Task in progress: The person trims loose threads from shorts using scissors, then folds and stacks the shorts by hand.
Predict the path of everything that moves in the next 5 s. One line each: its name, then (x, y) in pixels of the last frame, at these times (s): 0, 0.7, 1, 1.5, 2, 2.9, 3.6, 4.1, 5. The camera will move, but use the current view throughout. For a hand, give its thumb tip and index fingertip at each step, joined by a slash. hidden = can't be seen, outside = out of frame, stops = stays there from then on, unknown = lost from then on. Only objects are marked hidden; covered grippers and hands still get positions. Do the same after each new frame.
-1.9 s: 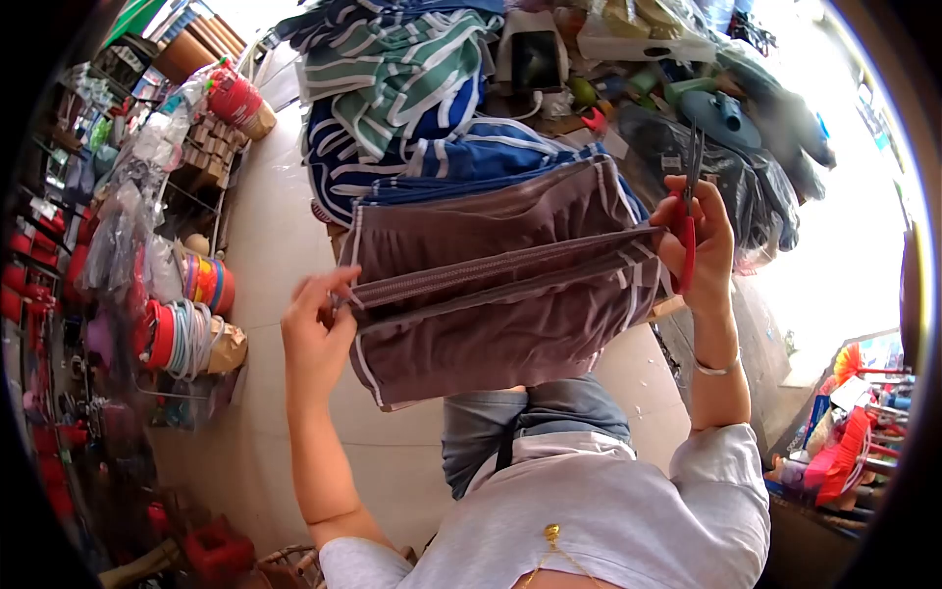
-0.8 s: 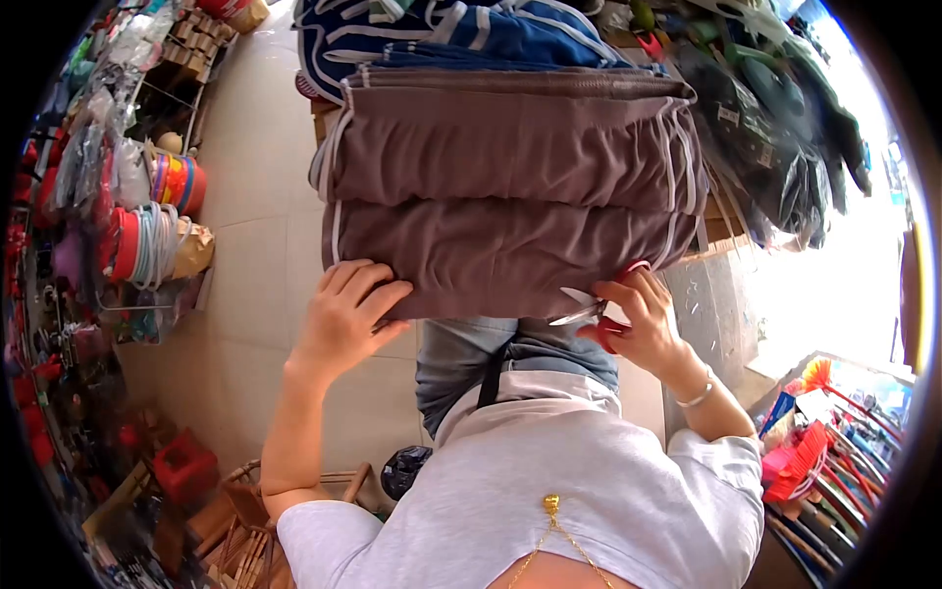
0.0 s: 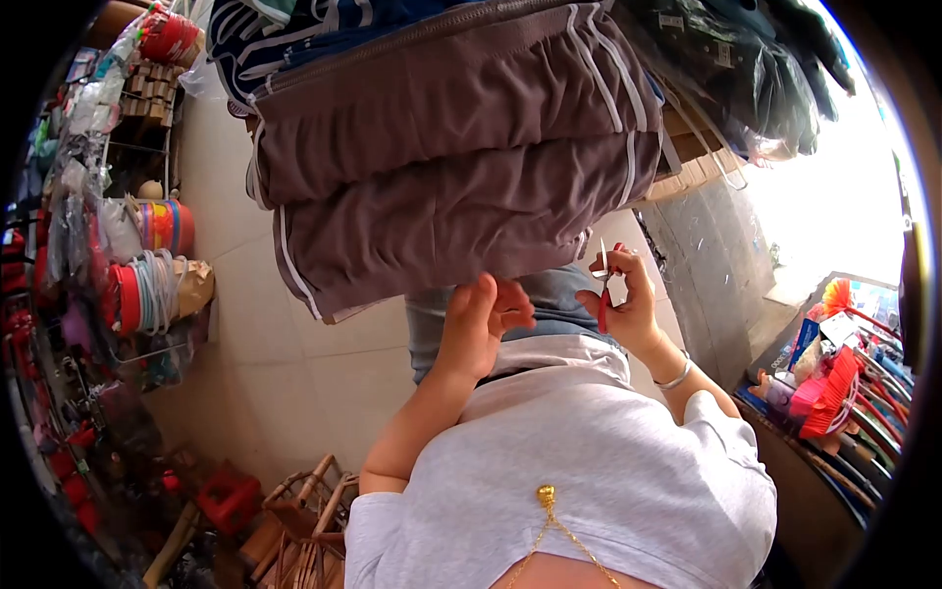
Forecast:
red-handled scissors: (606, 283) (605, 297) (601, 297) (575, 271) (602, 263) (614, 280) (551, 310) (552, 304) (534, 311)
brown shorts with white stripes: (456, 224) (460, 220) (460, 220) (463, 214) (476, 205) (465, 207) (466, 209) (463, 206) (458, 205)
left hand: (479, 277)/(510, 279) (504, 308)/(506, 305) (497, 306)/(492, 302) (478, 282)/(489, 271) (495, 252)/(494, 238) (478, 249)/(474, 248) (477, 266)/(470, 267) (470, 267)/(465, 267) (466, 281)/(463, 282)
right hand: (576, 298)/(602, 260) (575, 308)/(599, 273) (567, 318)/(588, 279) (554, 273)/(579, 247) (573, 259)/(599, 239) (588, 288)/(609, 254) (545, 338)/(518, 327) (561, 321)/(522, 323) (546, 324)/(509, 338)

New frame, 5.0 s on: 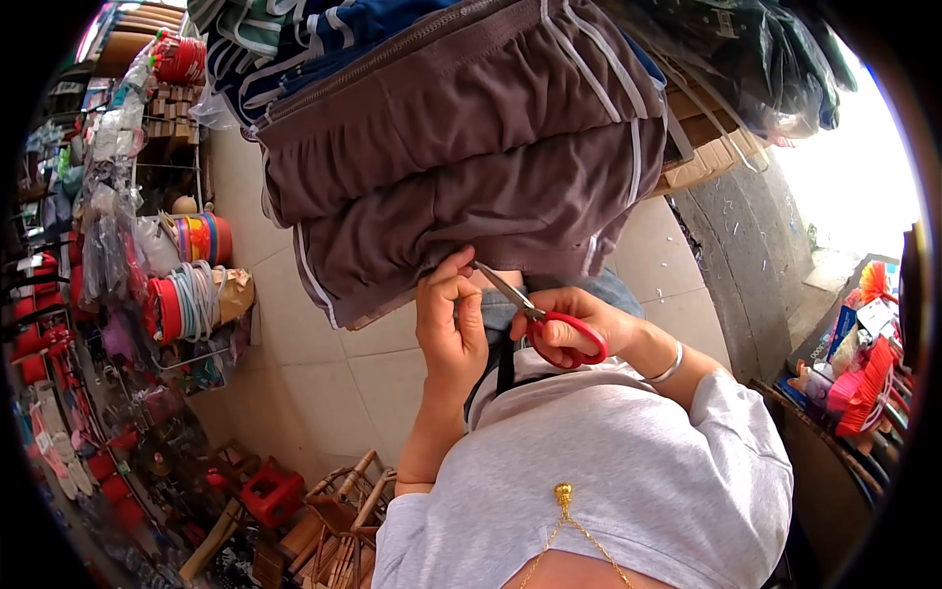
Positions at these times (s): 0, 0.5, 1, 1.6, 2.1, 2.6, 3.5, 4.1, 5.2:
red-handled scissors: (539, 315) (614, 300) (586, 313) (579, 298) (583, 296) (589, 293) (573, 297) (597, 298) (558, 283)
brown shorts with white stripes: (465, 211) (467, 220) (471, 222) (471, 227) (470, 228) (471, 227) (472, 227) (471, 228) (465, 232)
left hand: (470, 288)/(468, 289) (543, 310)/(545, 293) (508, 283)/(516, 286) (517, 292)/(517, 282) (521, 292)/(518, 287) (523, 292)/(519, 288) (522, 289)/(518, 292) (519, 289)/(514, 297) (503, 287)/(504, 279)
right hand: (547, 329)/(518, 343) (651, 318)/(585, 321) (575, 357)/(571, 314) (567, 319)/(578, 279) (570, 317)/(583, 277) (569, 317)/(585, 279) (563, 320)/(576, 277) (570, 321)/(588, 280) (555, 304)/(564, 264)

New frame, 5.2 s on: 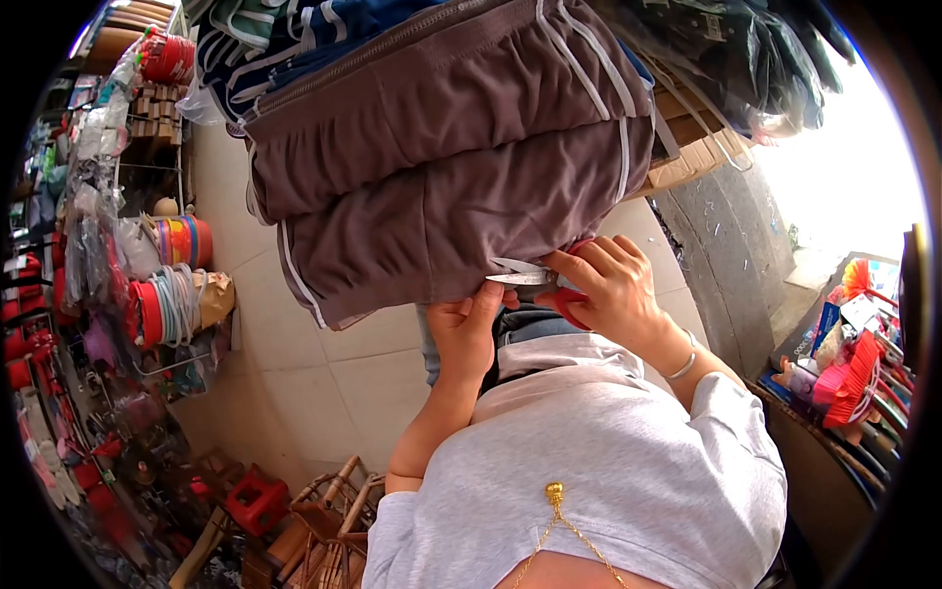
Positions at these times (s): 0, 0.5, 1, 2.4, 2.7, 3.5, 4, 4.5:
red-handled scissors: (548, 278) (549, 279) (565, 286) (658, 78) (675, 75) stops
brown shorts with white stripes: (452, 228) (453, 227) (452, 227) (449, 225) (443, 224) (435, 221) (421, 174) (443, 169)
left hand: (491, 283)/(493, 275) (491, 287)/(490, 275) (488, 285)/(488, 275) (326, 318)/(312, 298) (312, 298)/(308, 286) (260, 260)/(268, 245) (236, 225)/(220, 211) (373, 221)/(338, 210)
right hand: (543, 300)/(552, 259) (546, 302)/(549, 259) (549, 308)/(558, 267) (667, 67)/(658, 52) (556, 286)/(575, 254) (631, 189)/(618, 172) (648, 100)/(601, 98) (602, 117)/(596, 103)

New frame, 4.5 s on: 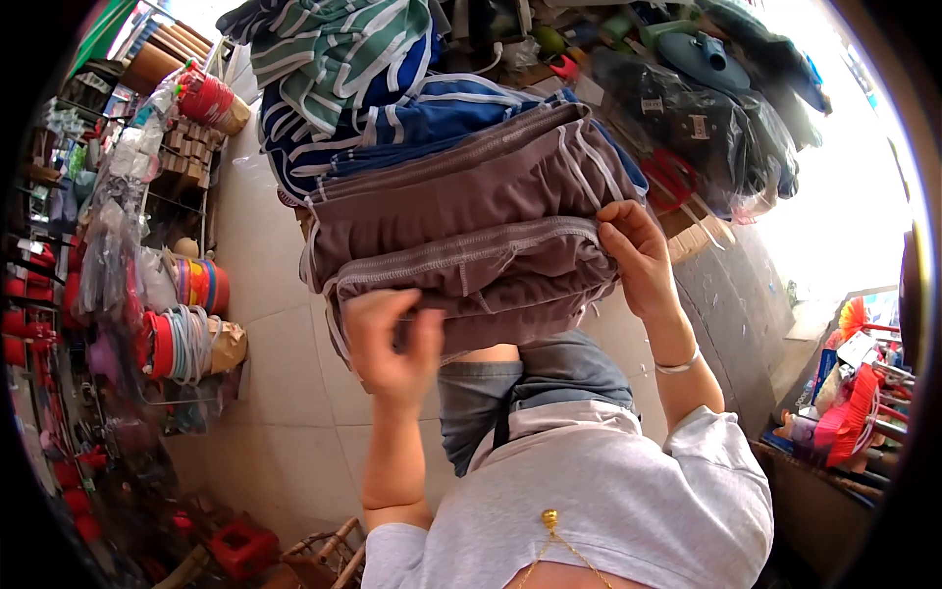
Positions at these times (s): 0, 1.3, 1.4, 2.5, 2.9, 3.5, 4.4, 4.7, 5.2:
red-handled scissors: (667, 177) (639, 315) (602, 346) (549, 319) (583, 323) (676, 301) (525, 346) (462, 337) (474, 301)
brown shorts with white stripes: (478, 265) (483, 271) (484, 272) (478, 276) (478, 272) (465, 282) (444, 299) (447, 308) (453, 305)
left hand: (429, 306)/(404, 295) (498, 261)/(496, 258) (501, 274)/(496, 273) (492, 284)/(483, 280) (492, 292)/(483, 289) (555, 353)/(561, 348) (347, 298)/(353, 292) (364, 323)/(367, 319) (391, 319)/(382, 314)
right hand: (604, 227)/(600, 214) (667, 375)/(625, 293) (639, 395)/(586, 326) (573, 345)/(527, 309) (613, 356)/(563, 315) (734, 349)/(644, 290) (560, 391)/(507, 336) (476, 364)/(437, 328) (476, 308)/(445, 287)

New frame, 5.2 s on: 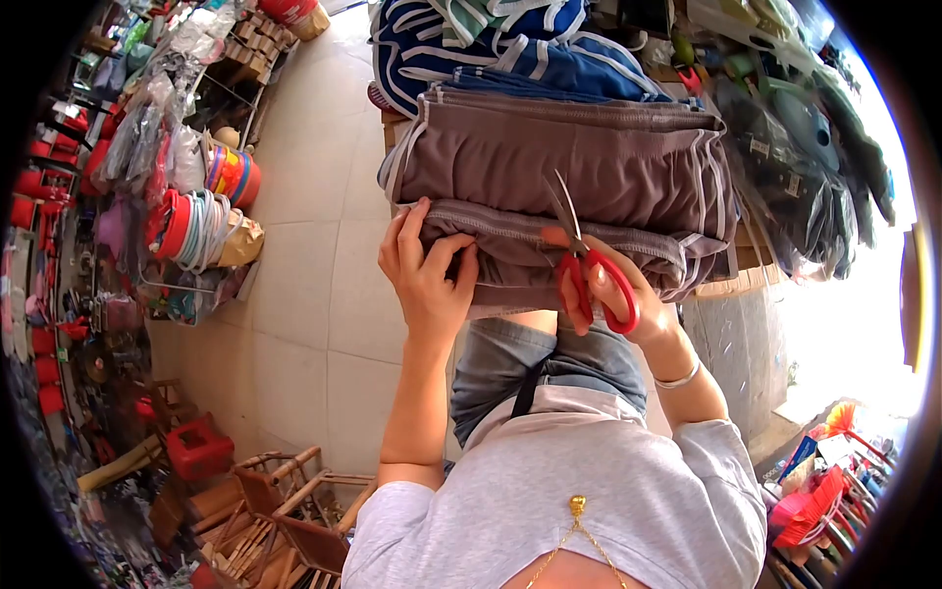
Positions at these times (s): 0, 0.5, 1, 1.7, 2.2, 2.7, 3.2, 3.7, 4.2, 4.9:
red-handled scissors: (581, 258) (761, 293) (740, 305) (691, 299) (698, 317) (675, 327) (676, 300) (712, 309) (749, 286) (752, 217)
brown shorts with white stripes: (542, 256) (568, 256) (609, 258) (641, 252) (632, 245) (633, 244) (637, 242) (623, 247) (590, 249) (567, 248)
left hand: (468, 251)/(463, 242) (609, 357)/(613, 353) (633, 279)/(639, 232) (652, 277)/(664, 264) (657, 244)/(656, 239) (649, 270)/(648, 263) (656, 284)/(653, 278) (658, 310)/(660, 304) (581, 306)/(598, 293) (489, 250)/(495, 231)
right hand: (592, 264)/(547, 234) (798, 332)/(734, 245) (728, 333)/(737, 270) (688, 321)/(688, 269) (711, 341)/(694, 285) (719, 355)/(650, 325) (722, 325)/(657, 299) (747, 339)/(692, 305) (731, 287)/(757, 249) (658, 271)/(669, 256)

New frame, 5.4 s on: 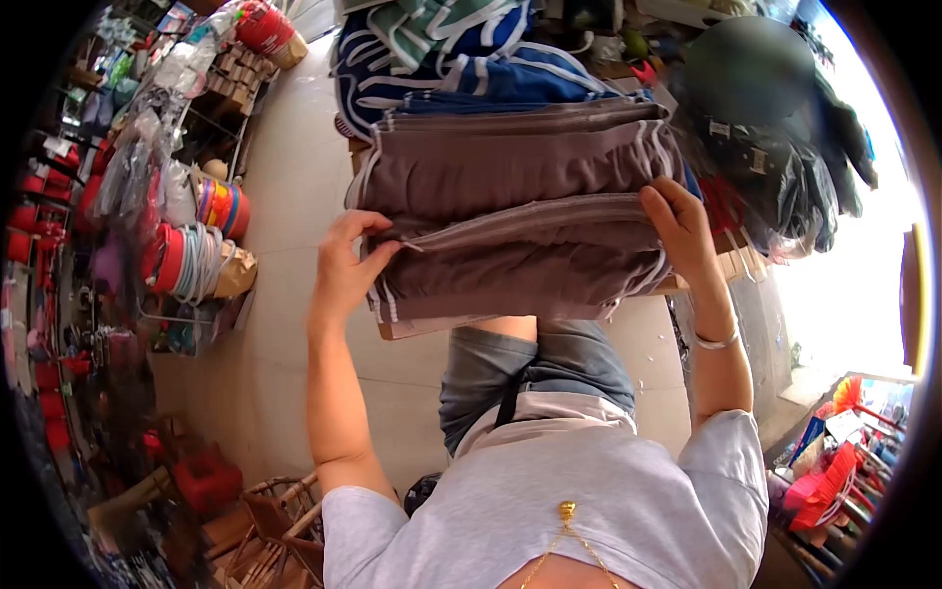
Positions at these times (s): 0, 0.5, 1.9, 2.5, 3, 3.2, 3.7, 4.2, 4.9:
brown shorts with white stripes: (515, 240) (529, 236) (493, 277) (510, 270) (526, 243) (532, 243) (529, 166) (523, 156) (539, 160)
left hand: (391, 243)/(382, 222) (385, 238)/(383, 234) (376, 302)/(366, 259) (351, 299)/(354, 265) (353, 282)/(367, 241) (351, 285)/(364, 242) (403, 140)/(394, 106) (384, 125)/(372, 116) (389, 207)/(381, 184)
right hand: (641, 191)/(642, 206) (647, 181)/(647, 206) (614, 310)/(623, 273) (645, 329)/(669, 314) (701, 239)/(713, 247) (706, 242)/(716, 245) (641, 104)/(645, 93) (652, 112)/(671, 107) (728, 172)/(727, 154)

